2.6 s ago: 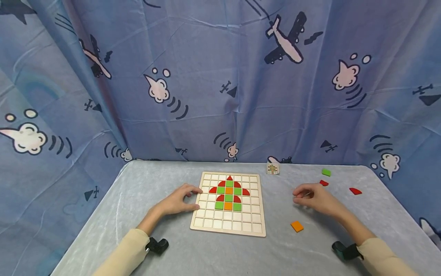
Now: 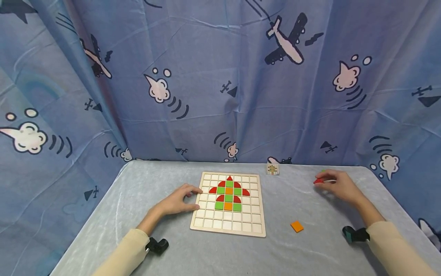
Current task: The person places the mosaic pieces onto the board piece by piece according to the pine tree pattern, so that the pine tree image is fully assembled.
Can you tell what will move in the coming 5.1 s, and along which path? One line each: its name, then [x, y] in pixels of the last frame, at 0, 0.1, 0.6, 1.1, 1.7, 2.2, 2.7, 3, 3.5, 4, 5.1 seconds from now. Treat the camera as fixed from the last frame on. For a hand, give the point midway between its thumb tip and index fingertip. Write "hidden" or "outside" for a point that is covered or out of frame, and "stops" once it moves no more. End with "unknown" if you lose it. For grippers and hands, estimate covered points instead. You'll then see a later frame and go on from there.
red quarter-circle mosaic piece: [319, 181] [317, 182] [301, 186] [288, 189] [275, 191] [266, 192] [256, 194] [249, 194] [240, 195] [231, 197] [217, 199]
right hand: [322, 181] [319, 181] [303, 185] [290, 189] [277, 193] [269, 194] [260, 196] [253, 196] [244, 196] [238, 196] [225, 197]

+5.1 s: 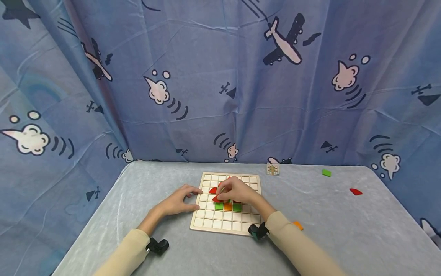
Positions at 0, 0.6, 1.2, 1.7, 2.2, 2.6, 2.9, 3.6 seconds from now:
red quarter-circle mosaic piece: [216, 199] [212, 203] stops
right hand: [225, 197] [220, 201] [219, 202] [219, 204] [228, 199] [251, 197] [268, 197] [311, 199]

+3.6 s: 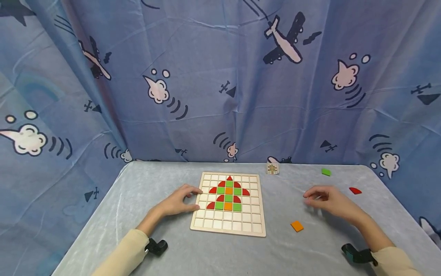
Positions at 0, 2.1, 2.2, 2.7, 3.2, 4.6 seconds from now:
red quarter-circle mosaic piece: [355, 190] hidden [353, 188] [352, 189] [338, 182] [292, 196]

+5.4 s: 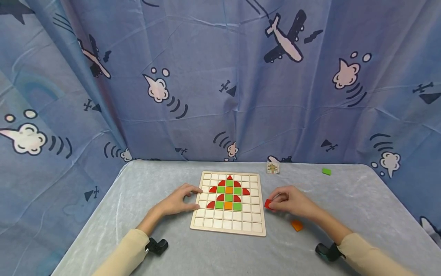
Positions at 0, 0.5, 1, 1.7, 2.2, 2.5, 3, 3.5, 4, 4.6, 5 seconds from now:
red quarter-circle mosaic piece: [268, 204] [257, 206] [248, 206] stops
right hand: [276, 203] [264, 206] [255, 204] [253, 206] [254, 206] [256, 203] [281, 201] [311, 191] [330, 184] [336, 176] [336, 172]

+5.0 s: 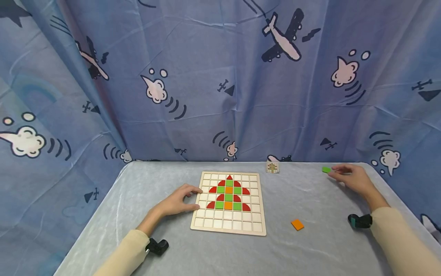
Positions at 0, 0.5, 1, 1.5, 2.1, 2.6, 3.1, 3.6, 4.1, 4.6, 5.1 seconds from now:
green square mosaic piece: [327, 169] [327, 169] [326, 170] [326, 171] [316, 168] [301, 174] [279, 191] [265, 200] [247, 204] [234, 212] [228, 214]
right hand: [336, 171] [332, 170] [332, 171] [331, 174] [323, 169] [310, 173] [288, 191] [273, 198] [256, 202] [242, 210] [237, 213]

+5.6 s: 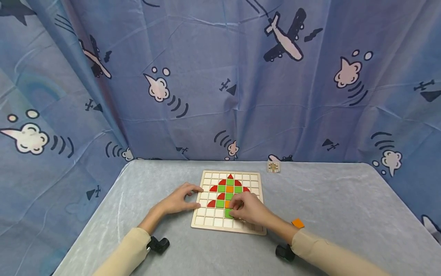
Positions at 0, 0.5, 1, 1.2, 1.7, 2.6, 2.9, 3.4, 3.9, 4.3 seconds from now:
right hand: [237, 212] [236, 211] [238, 211] [243, 211] [270, 210] [302, 215] [304, 218] [304, 222] [307, 222] [305, 217]

